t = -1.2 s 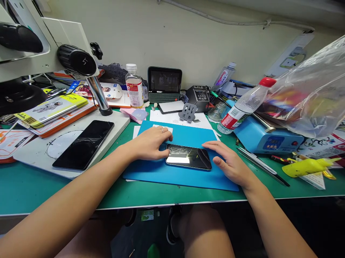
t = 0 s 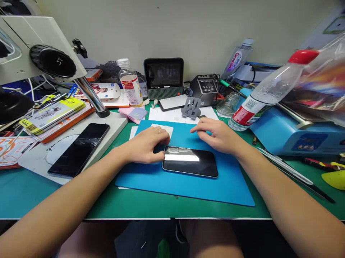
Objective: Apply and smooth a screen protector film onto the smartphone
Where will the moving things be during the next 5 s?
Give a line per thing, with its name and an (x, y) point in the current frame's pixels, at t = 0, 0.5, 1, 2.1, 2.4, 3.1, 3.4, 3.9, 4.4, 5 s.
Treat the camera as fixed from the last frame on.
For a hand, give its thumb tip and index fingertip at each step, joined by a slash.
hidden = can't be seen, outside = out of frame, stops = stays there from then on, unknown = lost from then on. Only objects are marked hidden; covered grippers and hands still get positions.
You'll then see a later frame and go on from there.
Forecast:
left hand: (161, 152)/(165, 147) (167, 153)/(168, 150) (175, 153)/(169, 149) (193, 153)/(184, 144) (184, 156)/(175, 148) (216, 163)/(202, 153) (199, 153)/(187, 146) (191, 152)/(182, 146) (187, 150)/(178, 144) (183, 146)/(176, 143)
right hand: (197, 131)/(189, 134) (201, 127)/(192, 127) (199, 127)/(193, 130) (197, 125)/(196, 131) stops

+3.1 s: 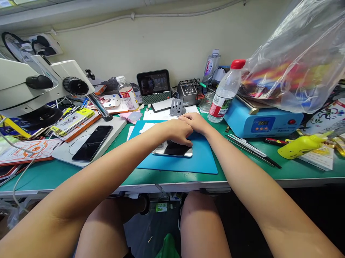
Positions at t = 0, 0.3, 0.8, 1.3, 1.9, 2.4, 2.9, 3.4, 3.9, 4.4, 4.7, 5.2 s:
left hand: (191, 145)/(183, 140) (178, 138)/(171, 135) (173, 139)/(167, 136) (171, 138)/(164, 134) (168, 135)/(163, 134) (173, 138)/(165, 137) (183, 137)/(178, 137) (189, 146)/(183, 147) (191, 152)/(185, 152) stops

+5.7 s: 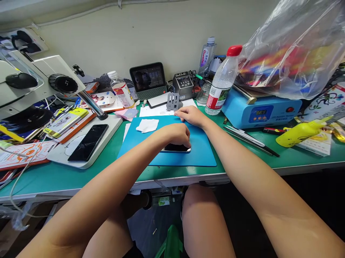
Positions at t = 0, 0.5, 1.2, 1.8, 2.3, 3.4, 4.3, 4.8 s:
left hand: (188, 147)/(185, 145) (188, 147)/(182, 144) (188, 147)/(183, 145) (188, 146)/(184, 145) (188, 147)/(183, 145) (189, 150)/(184, 148) (155, 145)/(150, 145) (157, 146)/(150, 145)

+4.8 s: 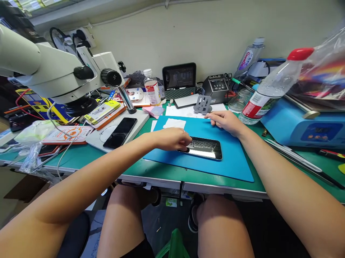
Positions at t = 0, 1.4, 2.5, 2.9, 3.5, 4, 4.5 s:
left hand: (186, 150)/(181, 148) (192, 154)/(184, 150) (190, 149)/(193, 131) stops
right hand: (206, 115)/(206, 121) (203, 119)/(204, 124) (196, 137)/(191, 141) (196, 140)/(189, 143) (197, 139)/(190, 142) (197, 140)/(190, 144) (197, 141)/(189, 146)

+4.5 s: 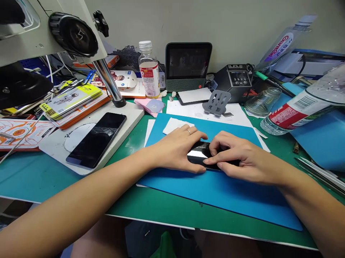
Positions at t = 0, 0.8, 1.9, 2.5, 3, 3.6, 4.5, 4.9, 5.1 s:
white wiping cloth: (176, 126) (181, 130) (211, 154) (191, 148) (225, 145) (178, 147) (194, 147) (198, 139) (193, 140)
left hand: (204, 171)/(208, 144) (180, 132)/(180, 133) (231, 222)/(226, 164) (206, 205)/(203, 157) (269, 204)/(238, 150) (211, 191)/(189, 148) (248, 200)/(208, 149) (258, 189)/(211, 143) (293, 215)/(230, 154)
right hand: (217, 161)/(204, 166) (230, 129)/(219, 130) (229, 126)/(218, 128) (231, 125)/(221, 127) (227, 125)/(218, 127) (228, 125)/(219, 129) (225, 127)/(218, 130) (209, 156)/(194, 129) (211, 156)/(195, 130)

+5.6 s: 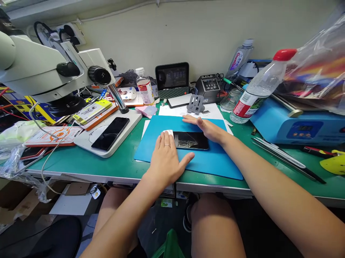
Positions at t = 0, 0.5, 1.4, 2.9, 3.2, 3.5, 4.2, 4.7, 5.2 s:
white wiping cloth: (168, 135) (178, 136) (195, 139) hidden (178, 130) (167, 137) (204, 137) (196, 146) (165, 139)
left hand: (194, 153)/(172, 133) (234, 155)/(202, 130) (218, 170)/(198, 140) (233, 158)/(208, 132) (196, 149)/(182, 129) (179, 157)/(170, 136) (224, 164)/(205, 135) (204, 168)/(202, 146) (172, 153)/(171, 136)
right hand: (198, 117)/(180, 122) (202, 115)/(182, 120) (201, 113)/(184, 120) (204, 110)/(187, 121) (203, 111)/(186, 120) (202, 111)/(186, 120) (204, 111)/(186, 120) stops

